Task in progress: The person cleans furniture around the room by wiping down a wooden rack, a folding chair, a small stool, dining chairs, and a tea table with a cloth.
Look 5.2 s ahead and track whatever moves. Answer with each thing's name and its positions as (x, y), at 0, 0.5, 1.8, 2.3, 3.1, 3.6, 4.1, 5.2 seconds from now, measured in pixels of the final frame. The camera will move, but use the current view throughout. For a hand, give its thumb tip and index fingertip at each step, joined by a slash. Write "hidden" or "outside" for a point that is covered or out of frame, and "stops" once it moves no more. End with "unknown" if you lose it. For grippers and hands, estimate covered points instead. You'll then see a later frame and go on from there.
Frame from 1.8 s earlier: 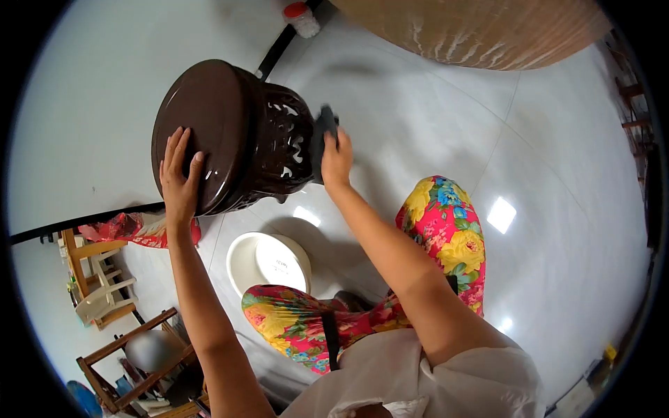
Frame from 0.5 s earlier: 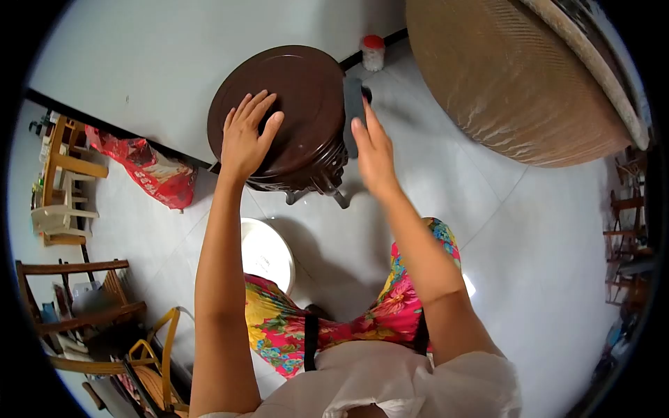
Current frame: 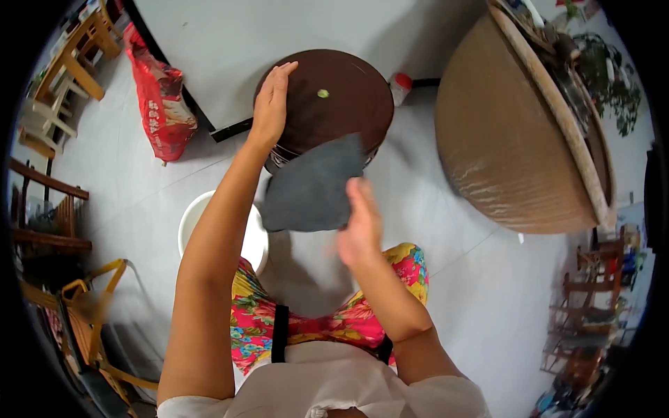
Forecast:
gray and pink cleaning cloth: (314, 188) (339, 77) (339, 107) (329, 96) (370, 224) (316, 311) (349, 357) hidden
white plastic basin: (223, 236) (223, 236) (223, 236) (223, 236) (223, 236) (229, 229) (272, 271) hidden
left hand: (282, 71)/(296, 65) (290, 76)/(290, 58) (235, 165)/(239, 163) (300, 187)/(295, 182) (275, 293)/(277, 295) (231, 263)/(234, 267) (237, 340)/(246, 332) unknown
right hand: (356, 181)/(347, 169) (310, 103)/(304, 86) (340, 132)/(326, 111) (330, 121)/(314, 101) (372, 227)/(375, 212) (314, 316)/(321, 306) (338, 361)/(344, 350) unknown

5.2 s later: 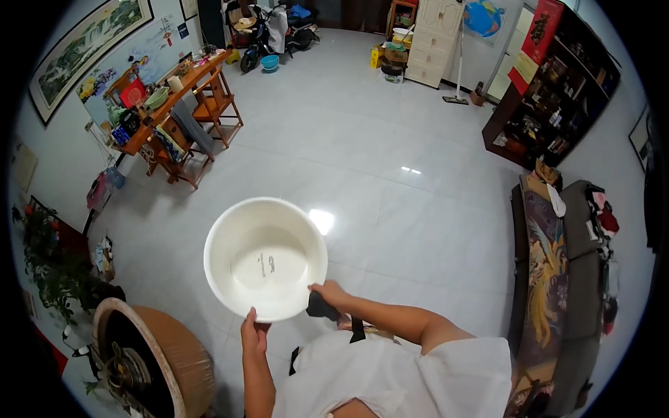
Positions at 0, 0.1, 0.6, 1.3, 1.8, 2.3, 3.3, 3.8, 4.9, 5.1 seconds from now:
gray and pink cleaning cloth: (321, 306) (324, 282) (324, 183) (356, 96) (356, 61) (371, 49) (379, 29) (394, 26) (342, 27) (329, 22)
white plastic basin: (266, 258) (274, 228) (301, 125) (328, 56) (338, 32) (361, 22) (375, 12) (394, 13) (377, 11) (377, 11)
left hand: (251, 308)/(256, 303) (247, 286)/(254, 281) (241, 167)/(248, 169) (305, 80)/(306, 82) (318, 51)/(319, 53) (342, 37)/(343, 39) (349, 18)/(350, 21) (343, 28)/(342, 31) (325, 30)/(325, 33) (322, 23)/(321, 27)
right hand: (309, 285)/(314, 294) (315, 259)/(319, 271) (326, 162)/(325, 171) (353, 84)/(353, 92) (355, 55)/(354, 60) (371, 43)/(370, 48) (381, 25)/(380, 27) (396, 21)/(394, 24) (339, 25)/(338, 27) (325, 19)/(324, 22)

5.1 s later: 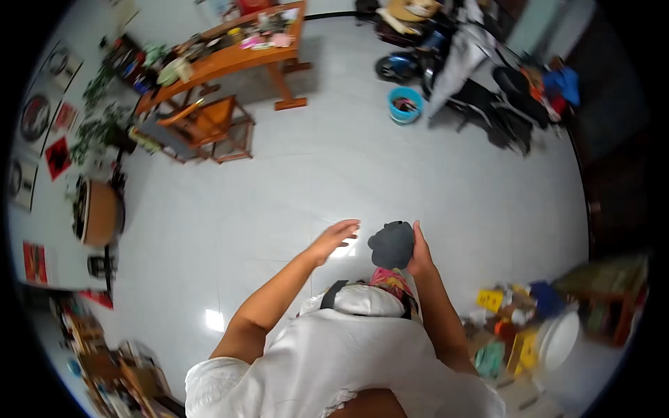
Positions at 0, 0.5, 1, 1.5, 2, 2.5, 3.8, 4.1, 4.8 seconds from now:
gray and pink cleaning cloth: (392, 245) (288, 164) (218, 129) (204, 88) (206, 41) (220, 52) (220, 58) (216, 65) (208, 59)
beige paper roll: (183, 69) (183, 69) (183, 69) (183, 69) (183, 69) (183, 69) (200, 53) (230, 40) (234, 41)
left hand: (354, 227)/(358, 223) (281, 162)/(283, 157) (211, 134)/(213, 135) (193, 92)/(196, 92) (183, 90)/(187, 91) (180, 92)/(182, 94) (200, 51)/(195, 48) (225, 40)/(224, 36) (168, 78)/(172, 86)
right hand: (415, 220)/(390, 224) (288, 158)/(285, 150) (219, 121)/(216, 118) (204, 76)/(205, 80) (207, 46)/(205, 41) (217, 61)/(215, 56) (216, 67)/(213, 64) (218, 69)/(214, 67) (207, 66)/(204, 64)

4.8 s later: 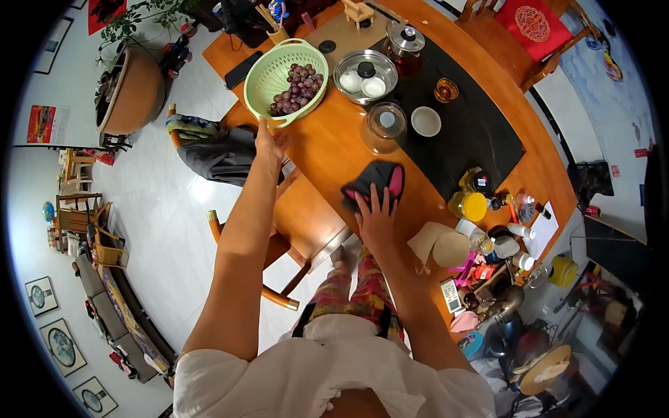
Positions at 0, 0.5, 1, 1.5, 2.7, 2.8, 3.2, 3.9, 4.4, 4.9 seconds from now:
gray and pink cleaning cloth: (375, 186) (352, 184) (314, 98) (266, 93) (364, 198) (359, 183) (368, 219) (337, 192) (399, 279) (361, 308)
green colander of grapes: (286, 83) (270, 100) (211, 220) (221, 220) (295, 129) stops
left hand: (264, 114)/(269, 127) (260, 136)/(262, 137) (212, 265)/(215, 263) (221, 269)/(223, 264) (280, 163)/(284, 165) (281, 160)/(286, 163) (272, 195)/(284, 197) (291, 259)/(297, 251) (341, 306)/(346, 299) (352, 307)/(360, 298)
right hand: (358, 214)/(358, 195) (339, 215)/(334, 197) (304, 124)/(301, 106) (266, 116)/(258, 106) (344, 227)/(345, 208) (340, 212)/(340, 193) (355, 250)/(351, 238) (327, 220)/(326, 212) (390, 301)/(386, 294) (360, 331)/(361, 313)

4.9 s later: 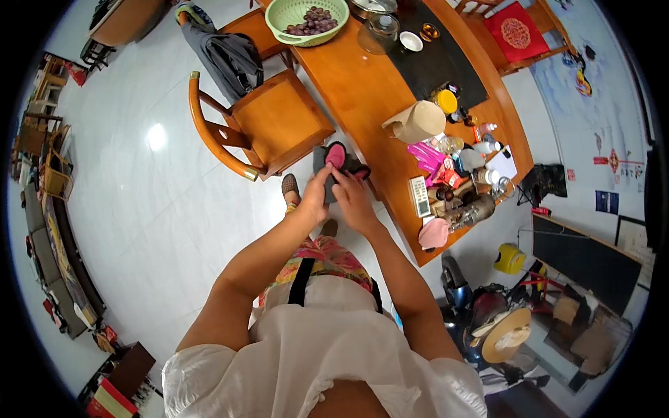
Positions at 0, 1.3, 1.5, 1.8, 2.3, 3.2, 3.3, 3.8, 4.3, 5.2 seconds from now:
gray and pink cleaning cloth: (337, 165) (276, 129) (225, 144) (200, 110) (251, 161) (257, 124) (251, 121) (247, 119) (275, 83) (306, 140)
left hand: (327, 162)/(334, 164) (281, 151)/(279, 129) (230, 158)/(230, 142) (213, 124)/(206, 115) (265, 173)/(258, 167) (210, 128)/(189, 124) stops
right hand: (335, 188)/(337, 168) (355, 164)/(361, 143) (355, 163)/(361, 142) (356, 163)/(361, 142) (355, 164)/(361, 143) (254, 132)/(261, 120) (250, 135)/(251, 120) (253, 132)/(240, 127) (273, 95)/(270, 85) (305, 139)/(310, 129)

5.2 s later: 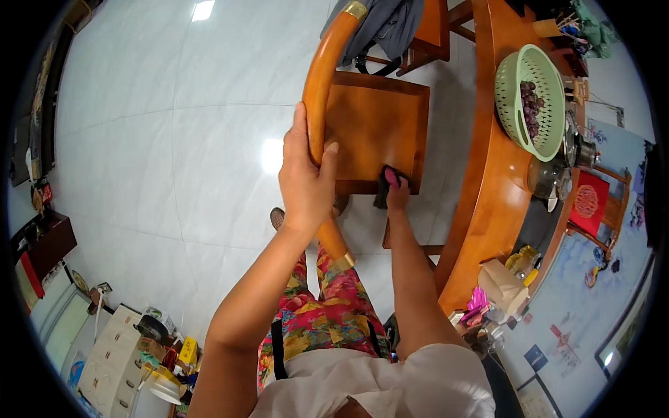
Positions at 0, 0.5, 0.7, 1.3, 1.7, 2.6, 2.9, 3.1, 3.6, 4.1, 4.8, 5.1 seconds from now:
gray and pink cleaning cloth: (389, 184) (328, 41) (326, 39) (309, 184) (320, 51) (350, 2) outside outside outside outside hidden outside
gray garment: (382, 26) (382, 26) (382, 26) (382, 26) (382, 26) (382, 26) (382, 26) (382, 26) (382, 26) (382, 26) outside outside
left hand: (328, 147)/(298, 110) (309, 140)/(293, 114) (304, 142)/(278, 113) (197, 249)/(187, 232) (160, 236)/(160, 225) (151, 23)/(160, 23) outside outside outside outside outside unknown
right hand: (390, 184)/(400, 175) (315, 46)/(353, 21) (308, 57)/(346, 19) (305, 220)/(302, 185) (304, 79)/(328, 37) (356, 10)/(377, 1) outside outside outside outside unknown

